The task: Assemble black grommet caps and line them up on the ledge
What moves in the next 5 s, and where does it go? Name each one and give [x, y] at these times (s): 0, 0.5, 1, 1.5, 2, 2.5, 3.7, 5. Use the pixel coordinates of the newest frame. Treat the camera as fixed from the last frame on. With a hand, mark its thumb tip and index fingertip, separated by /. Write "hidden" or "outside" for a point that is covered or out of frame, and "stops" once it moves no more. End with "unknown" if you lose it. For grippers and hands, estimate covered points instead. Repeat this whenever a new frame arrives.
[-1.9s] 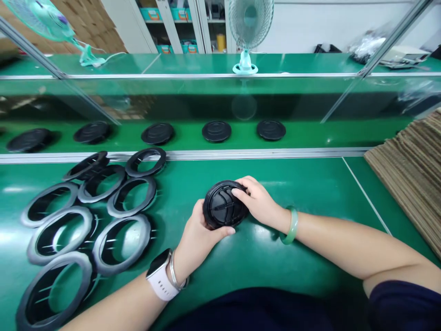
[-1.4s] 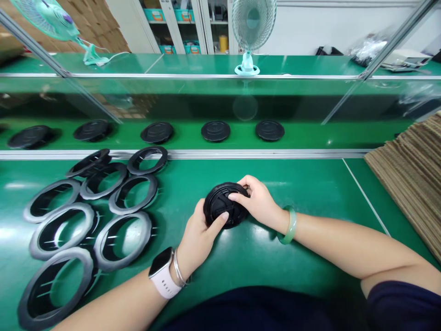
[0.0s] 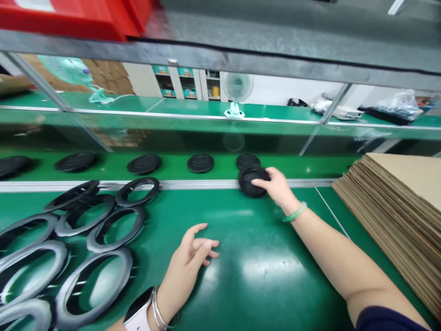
black grommet cap: [254, 181] [288, 170] stops
black plastic ring: [138, 191] [138, 191] [138, 191] [202, 213] [288, 236] stops
black plastic ring: [72, 195] [72, 195] [65, 203] [163, 218] [247, 227] stops
black plastic ring: [86, 214] [86, 214] [79, 217] [189, 274] [260, 285] stops
black plastic ring: [116, 228] [116, 228] [116, 228] [231, 238] [316, 306] stops
black plastic ring: [22, 235] [22, 235] [22, 235] [22, 235] [22, 235] [115, 211] [217, 203] [215, 201]
black plastic ring: [29, 272] [29, 272] [29, 272] [29, 272] [29, 272] [111, 253] [213, 244] [213, 245]
black plastic ring: [94, 286] [94, 286] [94, 286] [94, 286] [94, 286] [94, 286] [215, 312] [213, 300]
black plastic ring: [21, 319] [21, 319] [21, 319] [21, 319] [21, 319] outside [172, 306] [204, 204]
left hand: [207, 238]/[204, 226] [210, 256]/[208, 234] [115, 196]/[98, 185] [218, 259]/[222, 230] [149, 240]/[146, 202] [130, 249]/[133, 220] [215, 243]/[219, 215] [181, 216]/[176, 185]
right hand: [252, 180]/[259, 175] [264, 180]/[267, 168] [261, 182]/[262, 174] [261, 181]/[260, 174] [261, 182]/[260, 175] stops

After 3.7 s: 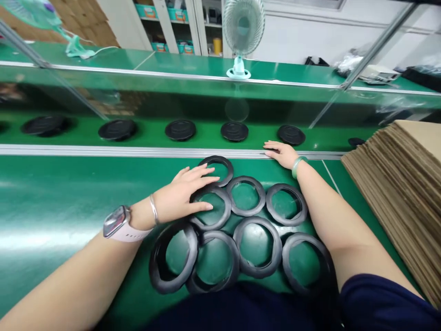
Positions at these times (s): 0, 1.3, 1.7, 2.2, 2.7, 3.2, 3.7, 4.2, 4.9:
black plastic ring: [210, 208] [195, 200] stops
black plastic ring: [212, 262] [210, 252] stops
black plastic ring: [174, 256] [197, 166] [226, 180] [229, 192] [228, 190] [227, 185] [237, 195] [235, 195] [218, 182]
black plastic insert disc: [356, 143] [356, 143] [356, 143] [356, 143] [356, 143] [356, 143] [347, 142] [321, 148] [227, 169]
left hand: [214, 208]/[218, 182] [172, 179]/[167, 147] [212, 195]/[214, 178] [212, 185]/[219, 185] [221, 210]/[221, 185] [221, 197]/[220, 177] [222, 192]/[230, 191] [231, 215]/[228, 192] [227, 202]/[214, 184]
right hand: [264, 152]/[262, 147] [266, 153]/[262, 149] [266, 153]/[262, 150] [267, 153]/[262, 150] [288, 140]/[284, 139] [289, 137]/[289, 137] [326, 134]/[330, 134] unknown

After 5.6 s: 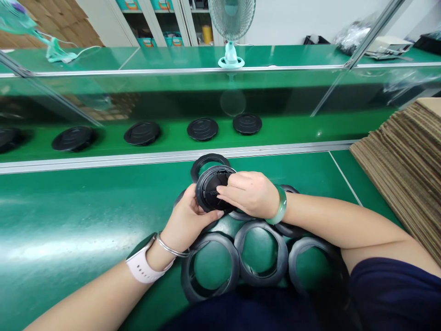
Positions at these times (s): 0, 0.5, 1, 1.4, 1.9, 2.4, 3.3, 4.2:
black plastic ring: [216, 189] [219, 191] [218, 191] [220, 192] [219, 192] [217, 197] [214, 195] [291, 120]
black plastic insert disc: [219, 189] [220, 192] [220, 192] [220, 193] [221, 192] [216, 199] [213, 196] [293, 116]
left hand: [225, 212]/[211, 188] [225, 214]/[211, 192] [226, 215]/[212, 192] [227, 214]/[212, 193] [226, 213]/[209, 192] [220, 210]/[205, 186] [209, 197]/[202, 189] [214, 205]/[202, 212]
right hand: [220, 196]/[224, 194] [223, 194]/[225, 196] [221, 195]/[224, 194] [222, 194]/[217, 187] [222, 186]/[218, 177] [220, 183]/[227, 178] [219, 199]/[220, 180] [278, 132]/[283, 121]

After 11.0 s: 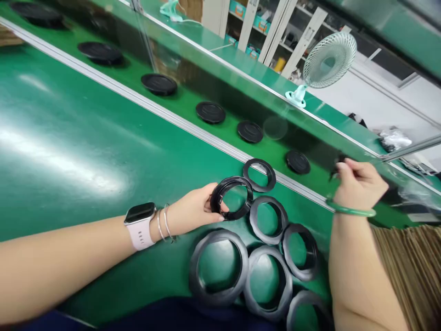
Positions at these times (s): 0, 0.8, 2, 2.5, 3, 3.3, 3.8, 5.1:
black plastic ring: [232, 198] [226, 194] [227, 196] [228, 196] [231, 192] [229, 209] [229, 213] [306, 158]
black plastic insert disc: [339, 165] [230, 193] [229, 197] [228, 197] [231, 193] [229, 210] [228, 215] [307, 156]
left hand: [225, 218]/[225, 200] [225, 214]/[219, 193] [224, 215]/[218, 195] [224, 215]/[219, 195] [227, 216]/[218, 190] [229, 230]/[223, 196] [226, 222]/[222, 197] [207, 180]/[201, 170]
right hand: [337, 165]/[341, 163] [233, 198]/[230, 196] [231, 198]/[227, 198] [232, 199]/[225, 187] [249, 186]/[248, 172] [239, 192]/[243, 191] [233, 197]/[245, 197] [302, 165]/[311, 160]

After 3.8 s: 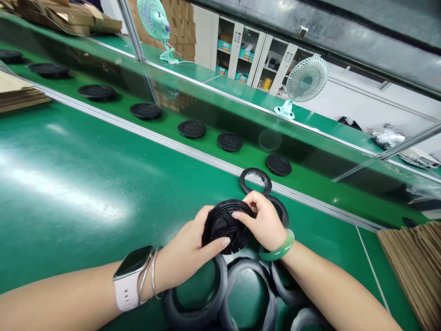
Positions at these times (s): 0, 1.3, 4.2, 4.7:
black plastic ring: [255, 182] [255, 182] [220, 178] [216, 180]
black plastic ring: [229, 227] [297, 166] hidden hidden
black plastic insert disc: [229, 229] [298, 164] hidden hidden
left hand: [227, 237]/[223, 212] [207, 197]/[201, 189] [214, 185]/[221, 182] [216, 189]/[219, 185]
right hand: [232, 212]/[244, 210] [295, 174]/[302, 168] unknown

